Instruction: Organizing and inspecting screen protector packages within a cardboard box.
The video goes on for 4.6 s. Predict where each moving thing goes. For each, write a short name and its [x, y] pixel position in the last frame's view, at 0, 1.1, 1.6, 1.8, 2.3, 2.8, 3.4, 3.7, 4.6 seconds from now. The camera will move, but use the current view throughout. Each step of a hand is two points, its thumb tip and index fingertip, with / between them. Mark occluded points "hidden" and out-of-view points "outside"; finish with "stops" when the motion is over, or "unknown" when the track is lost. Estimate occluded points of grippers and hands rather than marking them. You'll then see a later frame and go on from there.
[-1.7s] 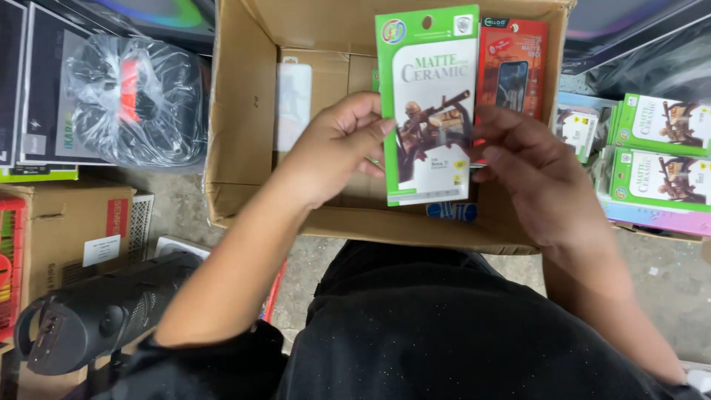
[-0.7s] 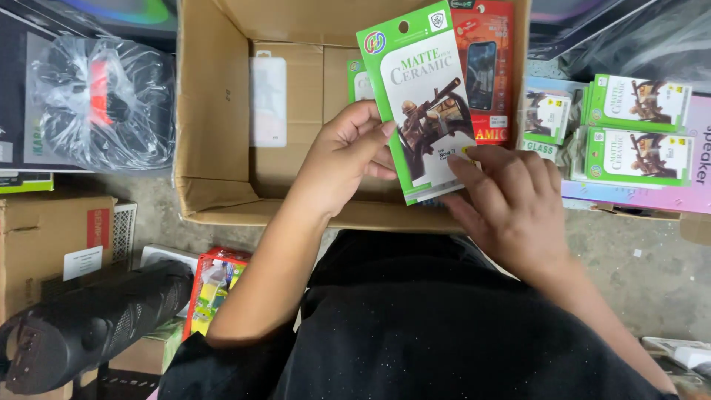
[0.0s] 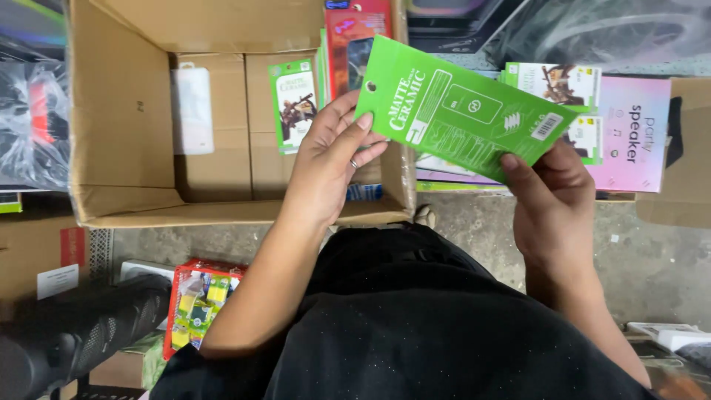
green Matte Ceramic screen protector pack: [461, 109] [557, 177] [553, 144] [556, 131] stops
green Matte Ceramic screen protector pack: [295, 106] [295, 106] [295, 106] [295, 106] [295, 106] [295, 106] [295, 106] [295, 106] [282, 100]
left hand: [363, 118]/[366, 95] [495, 149]/[489, 141] [502, 143]/[489, 138] [502, 140]/[490, 124] [499, 142]/[483, 126] [503, 136]/[490, 126] [539, 180]/[536, 158] [473, 173]/[485, 136] [274, 87]/[281, 100]
right hand: [512, 161]/[517, 136] [614, 197]/[625, 182] [606, 157]/[616, 151] [604, 144]/[608, 143] [600, 146]/[602, 129] [590, 150]/[600, 131] [610, 128]/[624, 107] [577, 111]/[590, 90] [250, 67]/[253, 75]

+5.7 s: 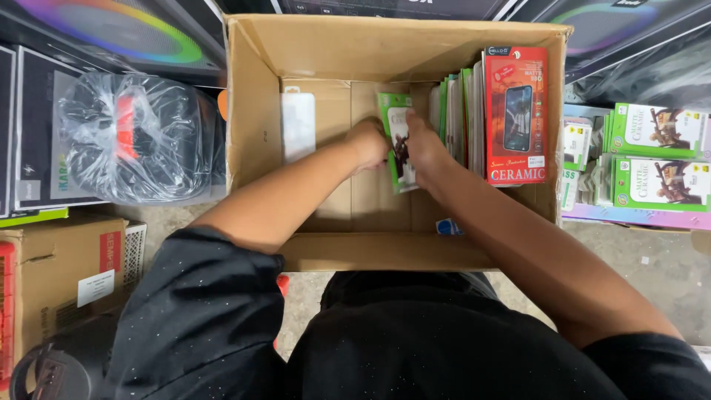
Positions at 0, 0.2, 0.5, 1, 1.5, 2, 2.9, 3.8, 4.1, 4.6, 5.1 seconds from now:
green Matte Ceramic screen protector pack: [402, 142] [404, 141] [406, 130] [457, 139] [502, 156] [641, 171] outside [691, 180] [668, 179] [655, 179] [660, 180]
left hand: [389, 141]/[390, 134] [389, 144]/[391, 142] [379, 146]/[380, 151] [420, 171]/[417, 177] [471, 165]/[478, 159] [610, 181]/[607, 178] outside/[708, 191] [632, 186]/[625, 175] [616, 180]/[612, 167] [607, 178]/[603, 168] [617, 181]/[605, 168]
right hand: [409, 113]/[390, 127] [419, 115]/[404, 122] [455, 160]/[460, 108] [516, 172]/[505, 154] [588, 189]/[577, 163] [656, 273]/[710, 269] outside outside outside [707, 194]/outside [709, 194]/outside

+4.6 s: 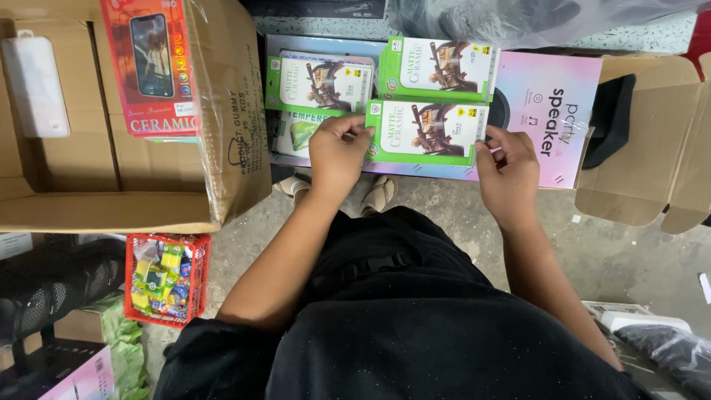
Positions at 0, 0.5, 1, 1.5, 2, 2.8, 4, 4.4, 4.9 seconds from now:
green Matte Ceramic screen protector pack: [427, 131] [427, 133] [456, 132] stops
red Ceramic screen protector pack: [151, 59] [151, 59] [151, 59] [151, 59] [158, 44] [170, 45] [198, 96] [287, 124] [374, 146]
left hand: [370, 131]/[366, 120] [374, 134]/[366, 119] [342, 165]/[343, 147] [116, 132]/[125, 102] [122, 91]/[153, 76] [177, 80]/[175, 80] [163, 142]/[184, 134] [247, 179]/[265, 139] [330, 196]/[342, 157]
right hand: [478, 149]/[484, 128] [474, 148]/[487, 130] [459, 130]/[475, 101] [293, 100]/[291, 74] [166, 105]/[169, 56] [153, 118]/[178, 59] [232, 142]/[240, 83] [331, 176]/[332, 123] [422, 205]/[427, 156]

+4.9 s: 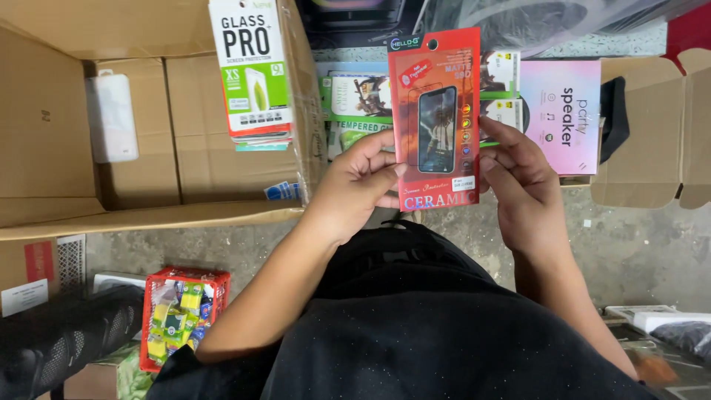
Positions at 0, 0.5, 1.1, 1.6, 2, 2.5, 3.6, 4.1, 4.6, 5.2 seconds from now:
red Ceramic screen protector pack: [437, 121] [478, 114] [529, 123] [525, 142] [523, 143] [528, 149] [601, 147] [629, 137] [565, 143] [541, 144]
left hand: [400, 169]/[407, 135] [440, 163]/[446, 127] [450, 147]/[429, 122] [435, 147]/[441, 135] [440, 148]/[446, 141] [427, 144]/[444, 139] [515, 183]/[514, 146] [560, 176]/[547, 140] [528, 182]/[504, 152] [511, 178]/[479, 154]
right hand: [487, 165]/[486, 123] [525, 185]/[545, 136] [557, 165]/[564, 157] [573, 165]/[564, 147] [594, 158]/[600, 124] [583, 159]/[585, 149] [637, 171]/[635, 157] [665, 151]/[659, 137] [594, 151]/[591, 141] [571, 153]/[570, 145]

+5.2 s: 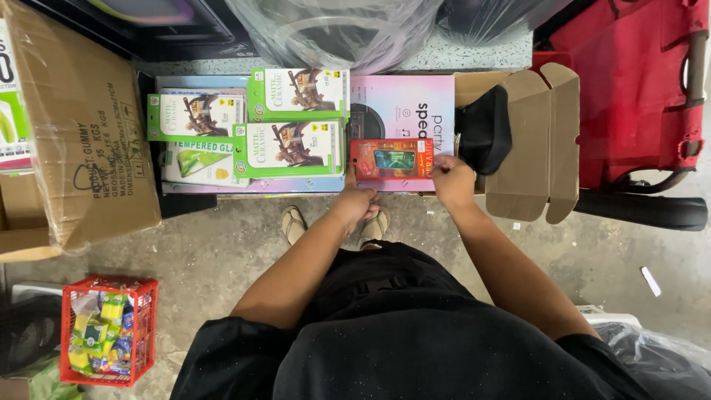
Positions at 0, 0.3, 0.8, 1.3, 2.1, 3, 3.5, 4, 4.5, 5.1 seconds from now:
red Ceramic screen protector pack: [392, 159] [390, 161] [371, 169] stops
white and green Glass Pro pack: [9, 100] [9, 100] [9, 100] [9, 100] [9, 100] outside [6, 66] outside [56, 83] [91, 95]
left hand: [373, 191]/[350, 166] [373, 189]/[347, 165] [372, 200]/[371, 188] [188, 194]/[218, 151] outside outside [1, 106]/outside outside [32, 139]/[25, 114] [93, 146]/[92, 120]
right hand: [435, 167]/[435, 159] [431, 170]/[432, 159] [444, 141]/[442, 136] [343, 77]/[334, 73] [8, 105]/[28, 83] [2, 113]/[43, 85] [21, 124]/[47, 87] [31, 105]/[25, 58] [109, 124]/[103, 72] [134, 172]/[72, 142]

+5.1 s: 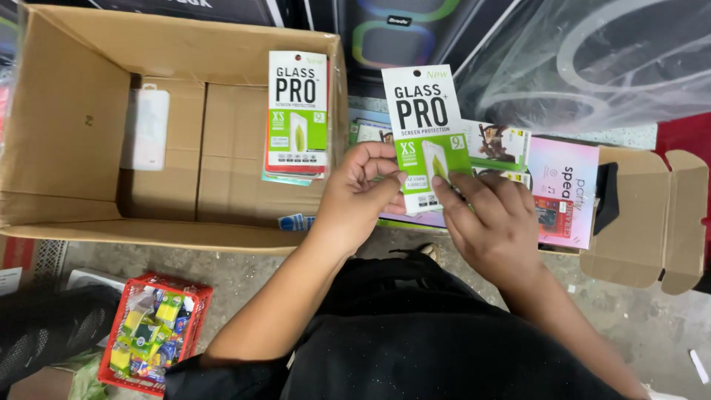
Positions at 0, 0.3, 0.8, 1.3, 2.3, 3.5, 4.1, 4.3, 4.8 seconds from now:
white and green Glass Pro pack: [429, 139] [476, 156] [537, 186] [561, 196] [662, 227] [579, 205] [572, 205] [574, 205] [581, 204]
left hand: [401, 179]/[400, 156] [428, 182]/[430, 160] [452, 179]/[460, 173] [477, 189]/[485, 184] [580, 232]/[567, 210] [553, 247]/[542, 213] [559, 246]/[536, 214] [567, 247]/[537, 214] [584, 258]/[557, 230]
right hand: [449, 209]/[435, 181] [511, 206]/[500, 186] [594, 213]/[587, 194] [614, 222]/[602, 207] [701, 247]/[709, 240] [612, 221]/[606, 209] [605, 218]/[597, 210] stops

